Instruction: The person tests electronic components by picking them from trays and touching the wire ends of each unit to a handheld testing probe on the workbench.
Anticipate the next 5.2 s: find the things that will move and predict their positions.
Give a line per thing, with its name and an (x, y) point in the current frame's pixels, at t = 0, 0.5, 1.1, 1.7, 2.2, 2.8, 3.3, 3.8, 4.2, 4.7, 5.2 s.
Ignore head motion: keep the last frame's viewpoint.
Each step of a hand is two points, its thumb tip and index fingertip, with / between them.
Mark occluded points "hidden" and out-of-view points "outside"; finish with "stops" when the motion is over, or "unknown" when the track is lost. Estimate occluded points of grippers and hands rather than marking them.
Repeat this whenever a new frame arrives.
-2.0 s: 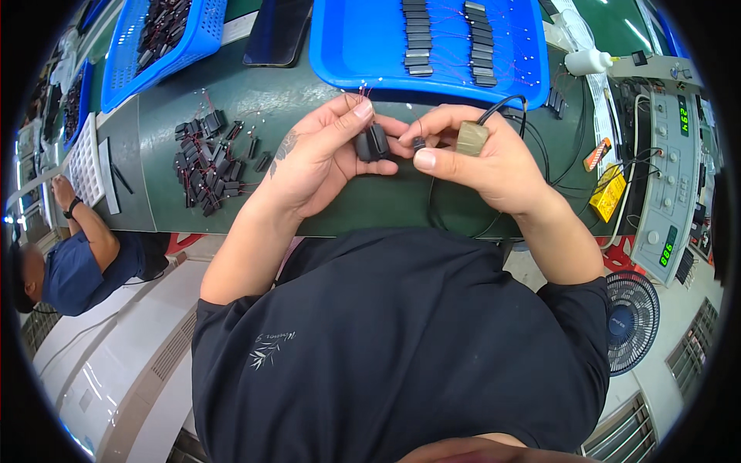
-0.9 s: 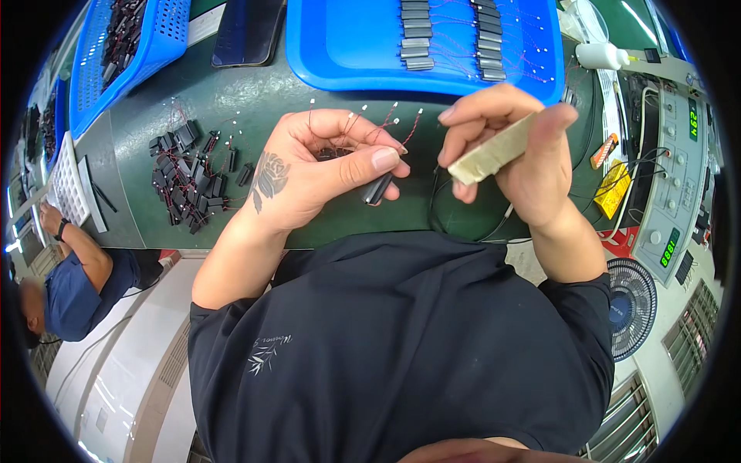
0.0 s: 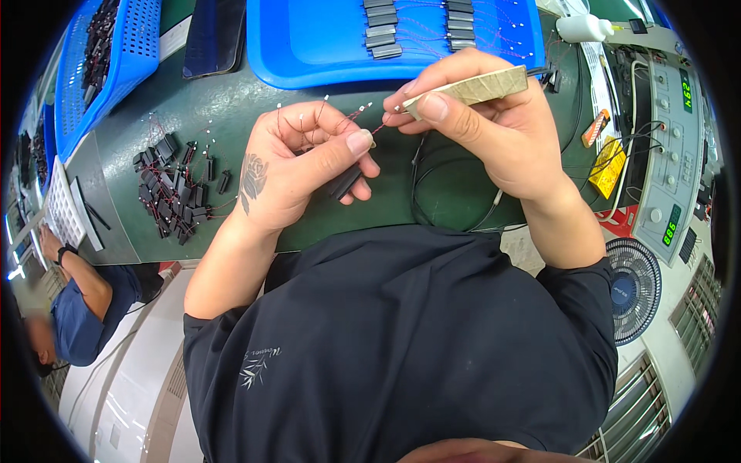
tape-wrapped testing probe: (469, 90) (469, 91) (469, 91) (422, 132) (474, 136) (443, 140) (445, 102) (431, 114) (432, 111) (467, 140) (438, 131)
bunch of black wired components: (307, 150) (308, 149) (309, 150) (301, 189) (327, 171) (322, 184) (329, 187) (331, 186) (332, 185) (329, 168) (323, 168)
black component with red wires: (343, 182) (345, 181) (346, 179) (401, 173) (371, 142) (384, 206) (371, 174) stops
black component with red wires: hidden hidden hidden hidden hidden (328, 185) (335, 187) (337, 185) (339, 184) (352, 166) (393, 200)
left hand: (362, 142)/(361, 146) (361, 137)/(361, 144) (359, 137)/(360, 143) (348, 180)/(349, 176) (326, 147)/(335, 127) (323, 151)/(325, 143) (333, 149)/(325, 156) unknown
right hand: (425, 107)/(410, 88) (426, 107)/(409, 89) (425, 107)/(411, 92) (398, 141)/(392, 136) (416, 157)/(408, 145) (402, 177)/(390, 161) (405, 111)/(380, 99) (392, 121)/(365, 106) (391, 119)/(364, 104) (430, 151)/(397, 138) (408, 144)/(383, 155)

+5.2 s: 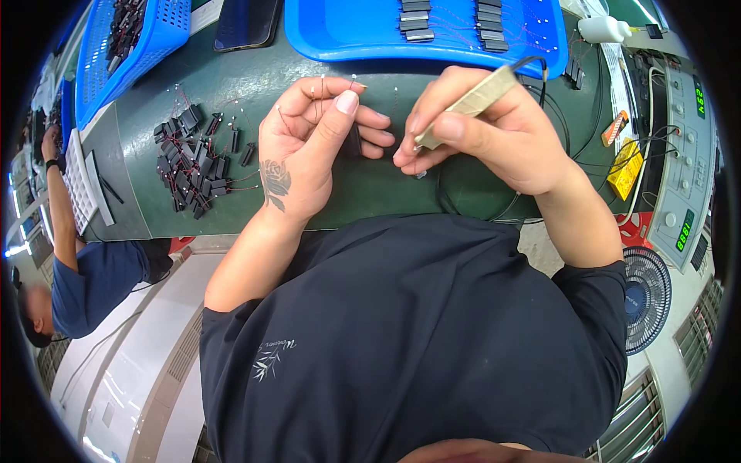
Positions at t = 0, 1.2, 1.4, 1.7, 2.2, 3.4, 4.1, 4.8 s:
tape-wrapped testing probe: (469, 105) (461, 98) (459, 97) (458, 99) (456, 99) (450, 120) (464, 109) (463, 93)
bunch of black wired components: (351, 141) (336, 147) (337, 147) (337, 148) (337, 146) (298, 126) (332, 138) (338, 144)
black component with red wires: (421, 172) (422, 154) stops
left hand: (349, 99)/(356, 91) (381, 131)/(370, 131) (383, 131)/(371, 132) (382, 132)/(370, 133) (383, 129)/(376, 129) (273, 86)/(303, 69) (328, 93)/(347, 84) (384, 131)/(378, 127)
right hand: (440, 115)/(415, 126) (424, 109)/(404, 99) (422, 110)/(403, 100) (420, 114)/(401, 103) (413, 111)/(404, 104) (418, 145)/(400, 143) (420, 111)/(406, 97) (428, 96)/(405, 87)

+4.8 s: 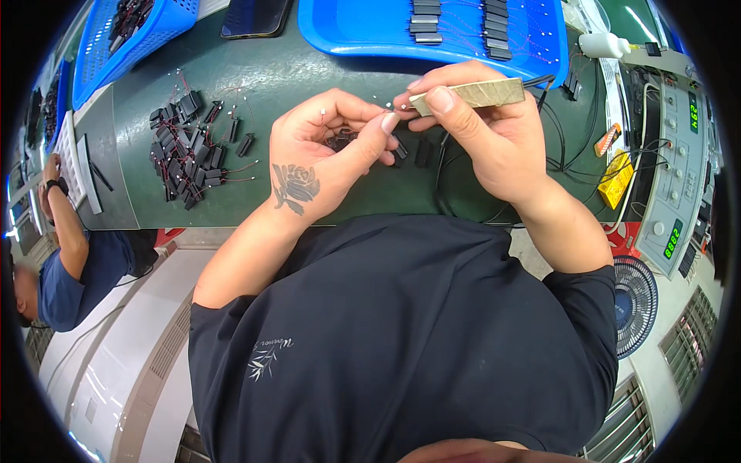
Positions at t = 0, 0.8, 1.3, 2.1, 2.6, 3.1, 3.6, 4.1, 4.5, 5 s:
tape-wrapped testing probe: (470, 96) (482, 109) (512, 106) (473, 91) (487, 90) (476, 93) (475, 89) (477, 93) (478, 96) (476, 107)
bunch of black wired components: (342, 139) (336, 138) hidden hidden hidden (359, 130) (359, 131) (359, 131) (361, 133) hidden
left hand: (388, 129)/(382, 125) (385, 117)/(380, 120) (352, 103)/(356, 102) (395, 124)/(397, 123) (366, 96)/(374, 97) (401, 116)/(401, 112) (405, 124)/(407, 114) (406, 123)/(407, 118) (406, 122)/(408, 120) (362, 136)/(371, 124)
right hand: (437, 97)/(413, 87) (435, 110)/(418, 101) (484, 113)/(452, 108) (437, 103)/(430, 103) (440, 99)/(429, 89) (439, 97)/(424, 88) (437, 98)/(420, 91) unknown

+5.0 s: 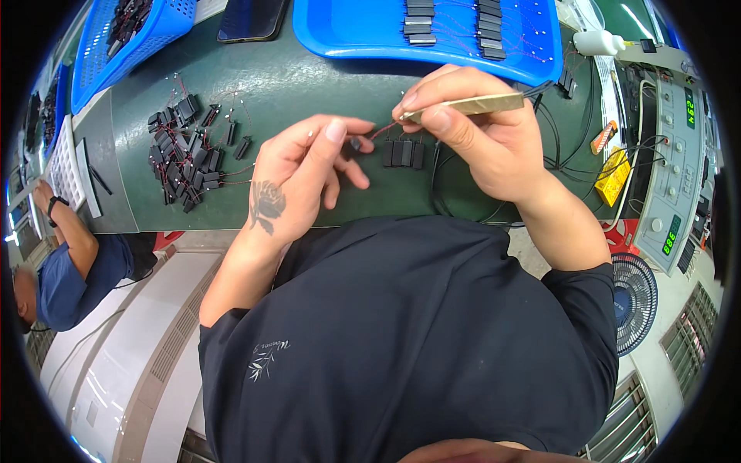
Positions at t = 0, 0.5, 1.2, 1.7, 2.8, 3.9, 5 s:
tape-wrapped testing probe: (468, 106) (457, 113) (470, 105) (468, 119) (460, 115) (449, 118) (506, 94)
left hand: (356, 138)/(365, 125) (370, 169)/(367, 149) (348, 156)/(369, 160) (386, 155)/(402, 185) (383, 150)/(402, 184) (370, 152)/(376, 135) (409, 121)/(377, 120)
right hand: (426, 116)/(407, 111) (407, 124)/(394, 114) (425, 116)/(408, 103) (431, 141)/(408, 136) (423, 143)/(403, 138) (408, 130)/(401, 119) (450, 90)/(444, 76)

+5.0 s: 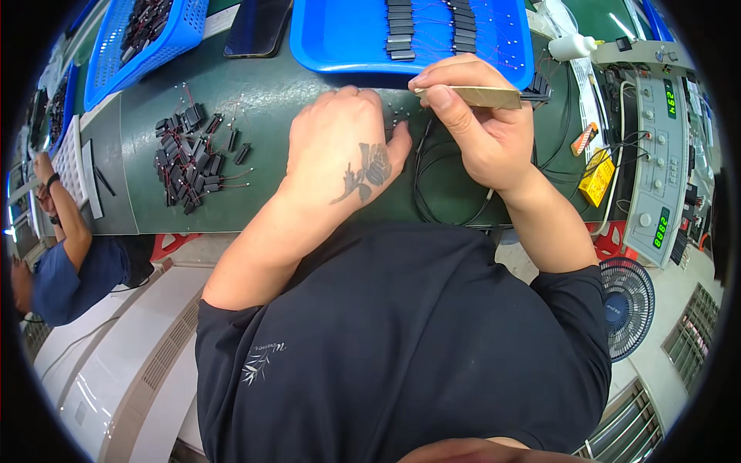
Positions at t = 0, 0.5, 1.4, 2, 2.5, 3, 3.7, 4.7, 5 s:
tape-wrapped testing probe: (475, 97) (478, 99) (483, 108) (473, 134) (467, 127) (426, 127) (441, 101) (434, 97) (428, 90)
bunch of black wired components: hidden (395, 161) (160, 37) outside hidden hidden hidden hidden hidden
left hand: (393, 131)/(364, 131) (395, 134)/(378, 144) (138, 17)/(146, 22) outside outside outside outside outside outside
right hand: (424, 97)/(419, 86) (435, 98)/(423, 90) (439, 109)/(431, 100) (428, 122)/(422, 114) (415, 118)/(411, 110) (400, 112)/(400, 103) (417, 98)/(421, 96) stops

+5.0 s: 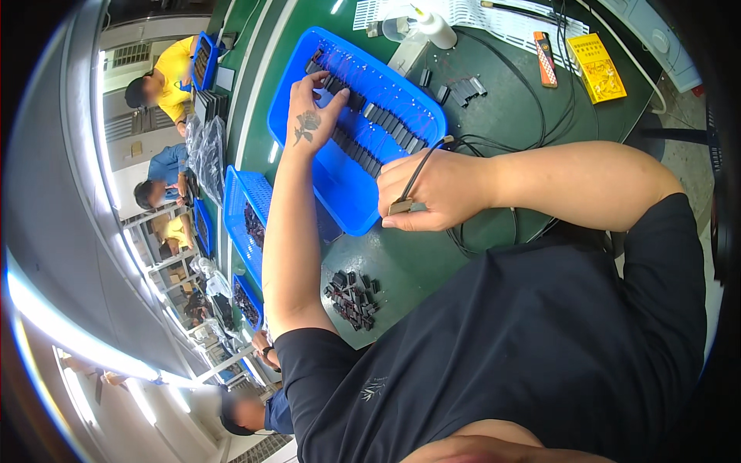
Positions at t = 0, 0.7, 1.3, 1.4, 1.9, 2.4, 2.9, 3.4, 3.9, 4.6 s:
handful of black wired components: (332, 83) (332, 83) (330, 84) (331, 84) (333, 83) (340, 99) (314, 120) (357, 227) (396, 245) (375, 222)
left hand: (350, 95)/(324, 81) (353, 88)/(329, 73) (343, 90)/(330, 77) (343, 90)/(331, 77) (344, 88)/(336, 83) (337, 91)/(332, 94) (303, 119)/(302, 116) (350, 240)/(343, 232) (409, 260)/(401, 253) (387, 228)/(383, 195)
right hand: (395, 219)/(402, 216) (394, 219)/(402, 214) (395, 220)/(397, 218) (395, 220)/(397, 218) (394, 223)/(397, 219) (393, 225)/(396, 220) (394, 222)/(395, 221) (366, 165)/(346, 192) (384, 194)/(390, 225) (359, 198)/(379, 188)

